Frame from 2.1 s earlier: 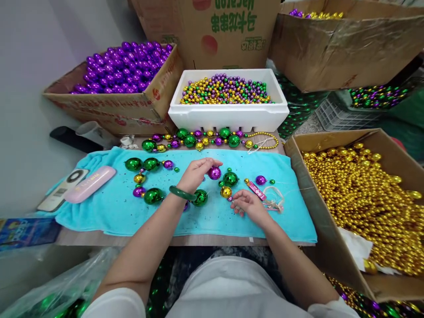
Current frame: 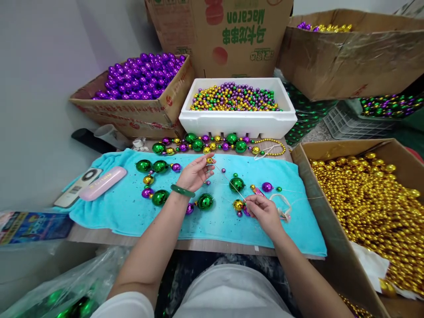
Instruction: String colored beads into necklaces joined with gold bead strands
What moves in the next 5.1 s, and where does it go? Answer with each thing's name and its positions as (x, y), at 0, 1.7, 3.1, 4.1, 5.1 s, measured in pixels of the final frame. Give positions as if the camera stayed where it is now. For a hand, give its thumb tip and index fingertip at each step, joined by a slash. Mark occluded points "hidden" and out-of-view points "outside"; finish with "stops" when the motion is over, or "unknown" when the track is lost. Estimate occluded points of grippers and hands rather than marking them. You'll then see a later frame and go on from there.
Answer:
small gold bead: (210, 161) hidden hidden (258, 190) (252, 193)
large green oval bead: (144, 165) (155, 155) (212, 172) (254, 178) (245, 182)
small purple bead: (223, 170) (223, 170) (223, 170) hidden (222, 154)
long threading needle: (238, 192) (219, 179) (231, 191) (249, 172) (241, 177)
left hand: (208, 159)/(212, 155) (164, 156)/(162, 149) (222, 179)/(196, 153) (234, 171)/(237, 171) (223, 153)/(225, 152)
right hand: (246, 202)/(245, 203) (239, 202)/(240, 204) (243, 204)/(243, 207) (259, 194)/(260, 197) (255, 197)/(255, 201)

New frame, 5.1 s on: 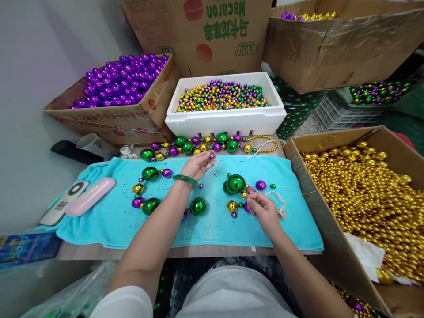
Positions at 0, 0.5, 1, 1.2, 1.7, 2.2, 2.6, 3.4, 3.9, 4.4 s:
medium purple bead: (248, 208) (248, 208) (248, 208) (248, 208) (248, 208) (248, 208) (248, 208) (204, 206) stops
small gold bead: (244, 194) (240, 196) (239, 195) (239, 195) hidden hidden hidden (214, 206) stops
large green oval bead: (236, 184) (231, 185) (231, 184) (231, 185) (232, 195) (237, 208) (249, 210) (222, 208) (224, 204) (224, 204)
small purple bead: (212, 155) (209, 158) (218, 165) (222, 172) (234, 184) (237, 198) (239, 208) stops
long threading needle: (232, 178) (228, 181) (229, 181) (231, 184) (223, 153) (242, 121) (309, 102) (304, 150) (253, 169) (244, 180)
multicolor beaded string: (151, 206) (151, 206) (151, 206) (151, 206) (151, 206) (151, 206) (149, 212) (133, 220) (136, 218) (136, 218)
left hand: (212, 154)/(215, 153) (207, 157)/(206, 152) (218, 166)/(215, 155) (222, 166)/(221, 167) (229, 145)/(229, 147) (248, 196)/(250, 174) (230, 221)/(229, 195) (178, 207)/(182, 197) (195, 158)/(196, 154) (209, 153)/(205, 148)
right hand: (247, 199)/(248, 201) (242, 200)/(243, 203) (242, 199)/(244, 201) (241, 200)/(243, 201) (237, 186)/(236, 179) (248, 178)/(248, 177) (295, 168)/(289, 171) (304, 191)/(306, 190) (257, 191)/(257, 189) (254, 194)/(253, 195)

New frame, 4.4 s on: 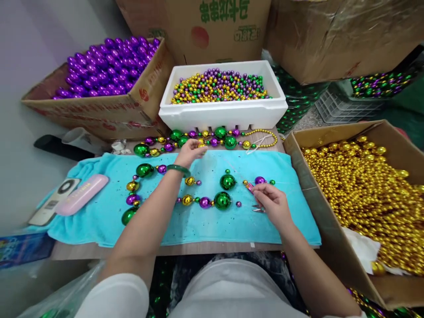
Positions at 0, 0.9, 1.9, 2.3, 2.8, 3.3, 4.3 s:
medium gold bead: (201, 144) (203, 160) (255, 182) (246, 188) (243, 188) (245, 189) (245, 217)
small green bead: hidden hidden (222, 157) (208, 154) (206, 157) (206, 157) (253, 213)
long threading needle: (244, 177) (230, 178) (246, 171) (233, 177) (230, 177) (230, 176) (258, 166)
left hand: (207, 147)/(203, 142) (206, 163)/(200, 150) (224, 156)/(226, 157) (207, 153)/(210, 151) (205, 157)/(209, 151) (205, 157)/(210, 152) (270, 169)/(264, 173)
right hand: (254, 191)/(253, 192) (249, 195)/(248, 197) (261, 190)/(260, 192) (253, 194)/(253, 197) (250, 196)/(250, 198) (252, 196)/(252, 198) (257, 200)/(253, 194)

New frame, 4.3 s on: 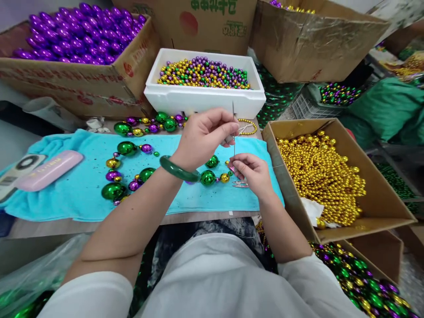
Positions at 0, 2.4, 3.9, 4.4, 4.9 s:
large green oval bead: (207, 178) (169, 201) (151, 211) stops
medium gold bead: (224, 178) (180, 177) hidden (185, 198) (185, 198)
small green bead: (230, 174) (190, 172) hidden (198, 196) (198, 196)
long threading needle: (234, 130) (313, 122) hidden hidden hidden
multicolor beaded string: (114, 192) (109, 182) (121, 173) (126, 173) (121, 153)
left hand: (241, 124)/(237, 129) (187, 179)/(185, 176) (191, 202)/(194, 188) (124, 182)/(128, 168) (121, 151)/(129, 145)
right hand: (234, 162)/(231, 160) (358, 73)/(349, 83) unknown

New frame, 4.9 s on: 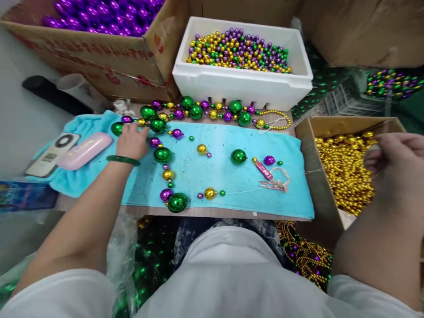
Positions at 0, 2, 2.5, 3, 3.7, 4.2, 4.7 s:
multicolor beaded string: (149, 140) (180, 149) stops
gold bead strand: hidden hidden hidden hidden (321, 193) (263, 174) outside
left hand: (149, 137)/(156, 132) (262, 169)/(260, 165) (319, 179)/(309, 178) (305, 170)/(292, 168) (275, 169)/(265, 167) unknown
right hand: (366, 140)/(368, 141) outside (323, 103)/(335, 112) (283, 125)/(292, 134) (310, 132)/(308, 132) (376, 207)/(372, 203) outside

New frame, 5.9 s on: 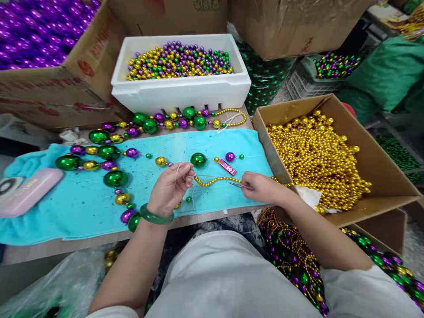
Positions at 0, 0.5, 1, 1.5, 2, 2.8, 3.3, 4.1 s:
gold bead strand: (232, 180) (240, 194) (241, 195) (243, 195) (240, 196) (255, 191) (257, 189) (259, 189)
small metal thread snips: (240, 185) (221, 168) (235, 166) (228, 163) (238, 178) (238, 178) hidden hidden
left hand: (192, 167)/(191, 167) (203, 174)/(203, 174) (204, 179)/(204, 180) (197, 182)/(198, 182) (192, 176)/(193, 177) (203, 178)/(204, 178) (211, 184)/(209, 186) (211, 172)/(214, 170)
right hand: (243, 189)/(244, 190) (222, 169)/(217, 178) (230, 168)/(229, 168) (229, 172)/(221, 168) (283, 211)/(273, 203) (208, 179)/(211, 182) (212, 174)/(216, 176) (211, 180)/(214, 180)

